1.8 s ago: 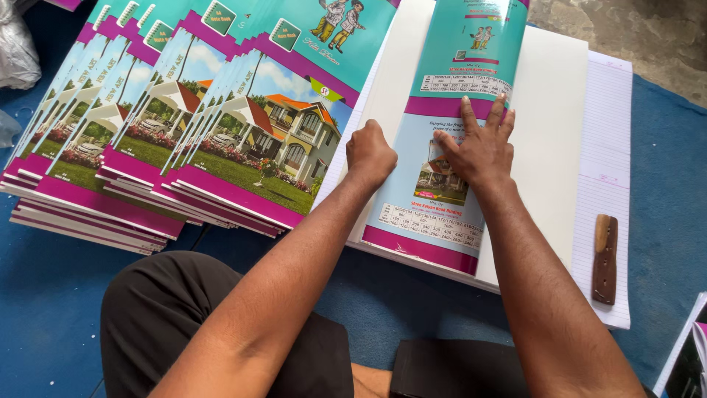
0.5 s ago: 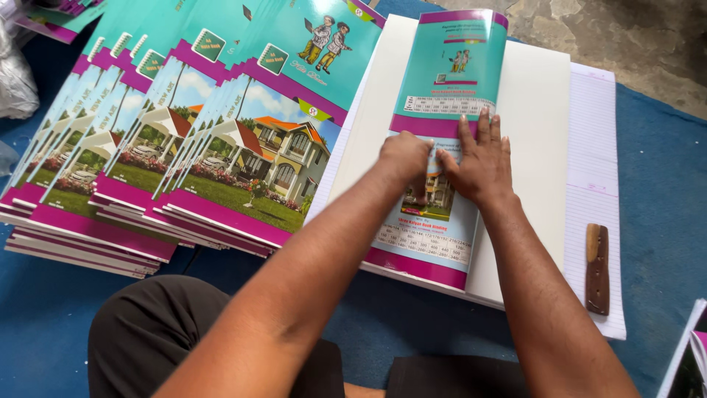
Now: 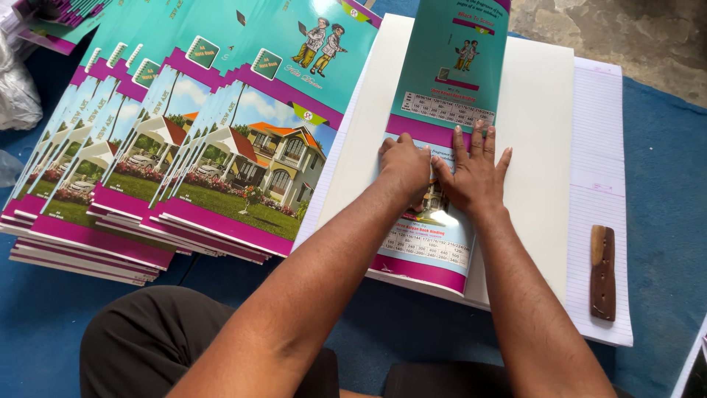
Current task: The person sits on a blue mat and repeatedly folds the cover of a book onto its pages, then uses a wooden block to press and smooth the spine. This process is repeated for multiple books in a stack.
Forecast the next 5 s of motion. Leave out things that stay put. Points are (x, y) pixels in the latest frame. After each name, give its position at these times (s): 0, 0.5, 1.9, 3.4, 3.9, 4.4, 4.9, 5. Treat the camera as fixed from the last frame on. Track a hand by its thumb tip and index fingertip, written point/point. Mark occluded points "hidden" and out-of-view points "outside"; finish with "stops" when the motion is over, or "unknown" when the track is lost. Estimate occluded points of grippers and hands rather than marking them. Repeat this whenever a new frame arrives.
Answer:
wooden block: (602, 273) (602, 273) (567, 200) (487, 100) (501, 65) (508, 45) (499, 71) (493, 78)
left hand: (414, 212)/(425, 149) (413, 212)/(423, 148) (417, 203)/(436, 156) (415, 199)/(432, 159) (423, 193)/(427, 161) (420, 199)/(425, 160) (422, 197)/(429, 159) (425, 188)/(432, 160)
right hand: (434, 159)/(459, 129) (442, 161)/(461, 130) (560, 212)/(564, 204) (492, 115)/(490, 89) (501, 80)/(509, 56) (503, 62)/(514, 43) (500, 87)/(506, 64) (497, 94)/(502, 71)

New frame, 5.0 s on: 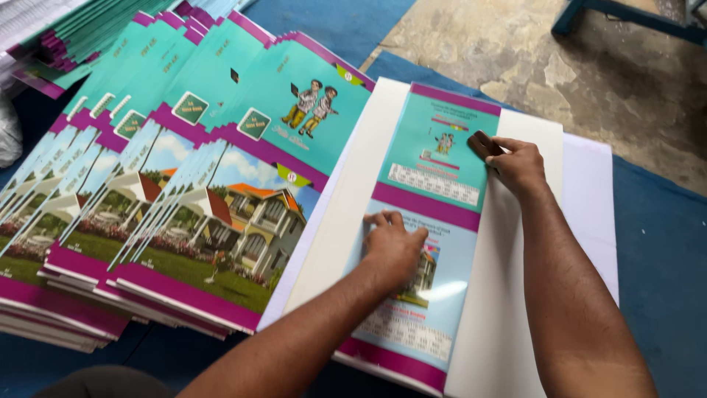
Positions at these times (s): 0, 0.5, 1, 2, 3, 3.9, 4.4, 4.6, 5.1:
wooden block: (485, 148) (472, 203) (468, 288) outside (623, 366) (623, 394) stops
printed notebook cover sheet: (425, 212) (424, 209) (428, 211) (427, 207) (432, 219) (416, 203) (387, 181) (346, 180) (285, 171)
left hand: (412, 262)/(420, 230) (398, 274)/(417, 225) (404, 278)/(422, 225) (400, 266)/(421, 222) (485, 296)/(453, 244) (436, 256)/(451, 223) (369, 215)/(378, 202) (318, 187)/(327, 162) (228, 192)/(231, 162)
right hand: (489, 162)/(494, 139) (477, 211)/(477, 186) (470, 286)/(462, 258) (475, 377)/(447, 348) (586, 337)/(599, 313) (530, 322)/(566, 311) (532, 326)/(563, 319) stops

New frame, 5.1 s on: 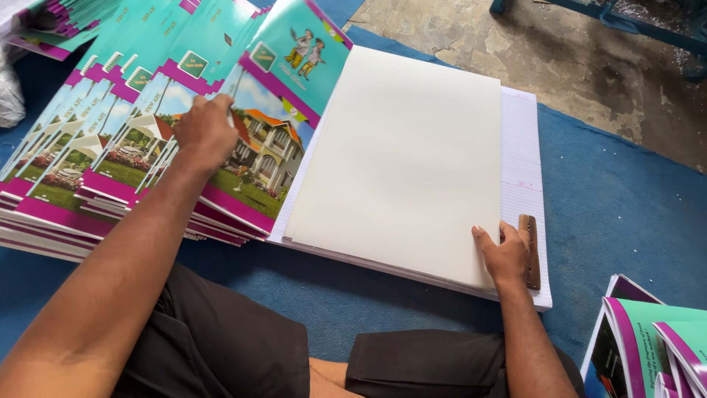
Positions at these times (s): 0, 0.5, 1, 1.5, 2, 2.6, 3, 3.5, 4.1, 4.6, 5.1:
printed notebook cover sheet: (405, 166) (405, 166) (406, 165) (413, 166) (426, 169) (409, 159) (423, 155) (402, 134) (398, 133) (392, 142) (390, 140)
left hand: (229, 126)/(230, 102) (213, 143)/(210, 120) (276, 146)/(281, 130) (322, 176)/(315, 167) (334, 185)/(328, 170) (343, 193)/(329, 178) (339, 193)/(351, 176) (363, 174)/(358, 180) (352, 170)/(338, 156) (347, 175)/(327, 153) (330, 168)/(324, 153)
right hand: (475, 229)/(502, 228) (477, 230)/(501, 230) (491, 228)/(506, 222) (495, 231)/(507, 219) (525, 216)/(522, 208) (470, 183)/(483, 173) (417, 186)/(413, 165) (371, 188)/(370, 169) (386, 153)/(412, 119) (375, 160)/(401, 126) (370, 161)/(394, 127)

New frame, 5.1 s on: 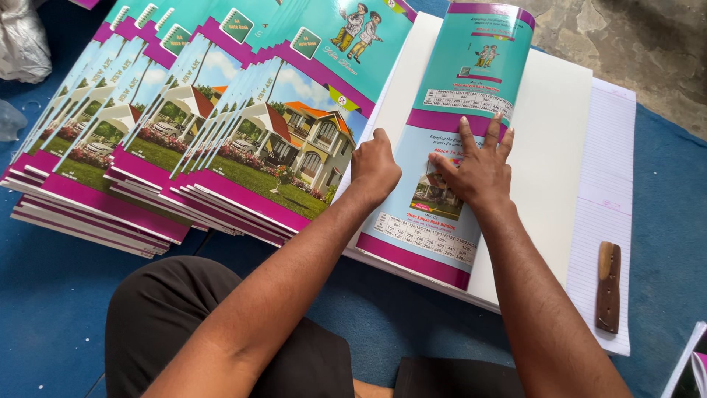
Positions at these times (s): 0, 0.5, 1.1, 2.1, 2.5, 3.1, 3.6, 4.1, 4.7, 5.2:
wooden block: (608, 287) (608, 287) (608, 287) (608, 287) (608, 287) (608, 287) (621, 280) (531, 196) (506, 170) (513, 128)
left hand: (385, 163)/(380, 145) (389, 161)/(390, 137) (437, 183)/(434, 145) (426, 185)/(430, 150) (421, 191)/(431, 152) (421, 193)/(435, 147) (428, 192)/(449, 162) (430, 196)/(444, 168) (426, 190)/(446, 158) (432, 187)/(445, 160)
right hand: (431, 160)/(464, 122) (429, 160)/(461, 125) (444, 152)/(460, 129) (446, 168)/(473, 137) (491, 168)/(494, 150) (577, 245)/(609, 231) (591, 284)/(606, 272) (526, 206)/(514, 188) (497, 187)/(494, 161) (507, 149)/(506, 126)

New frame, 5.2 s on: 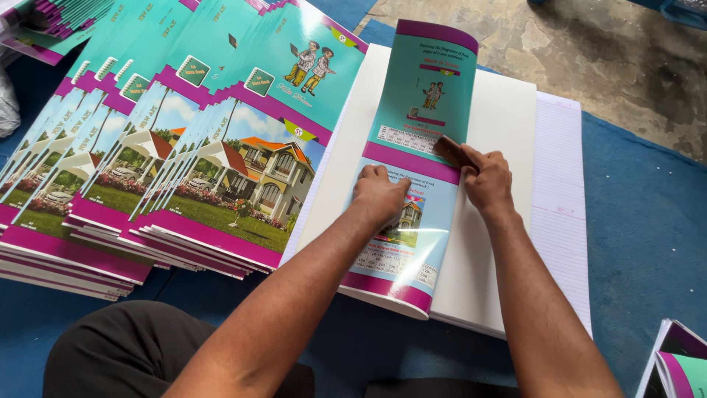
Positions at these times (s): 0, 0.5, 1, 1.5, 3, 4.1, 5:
wooden block: (456, 154) (459, 123) (471, 95) (480, 71) (457, 161) (436, 259) (443, 256)
left hand: (395, 211)/(407, 183) (394, 209)/(405, 183) (400, 208)/(406, 185) (395, 209)/(405, 182) (385, 222)/(410, 177) (381, 220)/(408, 176) (381, 214)/(407, 173)
right hand: (467, 168)/(464, 146) (468, 141)/(469, 120) (476, 114)/(484, 95) (482, 92)/(492, 72) (467, 172)/(460, 152) (450, 265)/(433, 241) (456, 264)/(445, 240)

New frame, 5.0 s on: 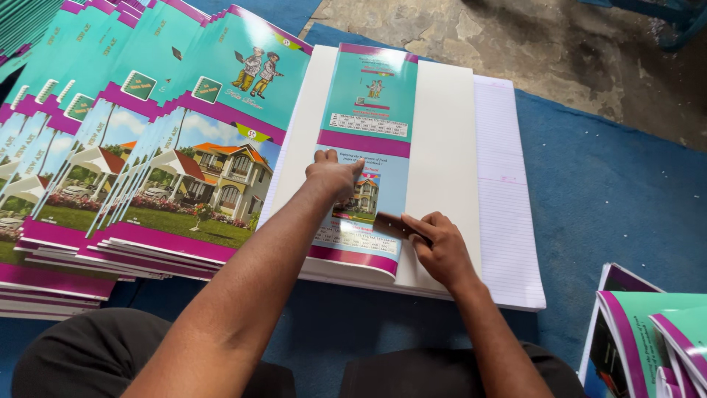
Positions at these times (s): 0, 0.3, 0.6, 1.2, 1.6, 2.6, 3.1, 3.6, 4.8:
wooden block: (398, 228) (396, 251) (397, 272) (471, 218) (501, 234) (509, 251) stops
printed notebook cover sheet: (363, 149) (363, 150) (363, 150) (364, 153) (360, 155) (322, 134) (273, 121) (226, 134) (227, 139)
left hand: (343, 201)/(363, 160) (342, 202)/(363, 159) (349, 192)/(362, 160) (376, 212)/(370, 194) (402, 237)/(383, 184) (326, 170)/(319, 170) (215, 133)/(207, 128) (143, 155)/(140, 133) (200, 191)/(124, 167)
right hand: (416, 237)/(403, 216) (413, 258)/(397, 240) (415, 276)/(395, 259) (474, 235)/(478, 211) (504, 249)/(514, 229) (455, 236)/(481, 222) (459, 237)/(486, 225) stops

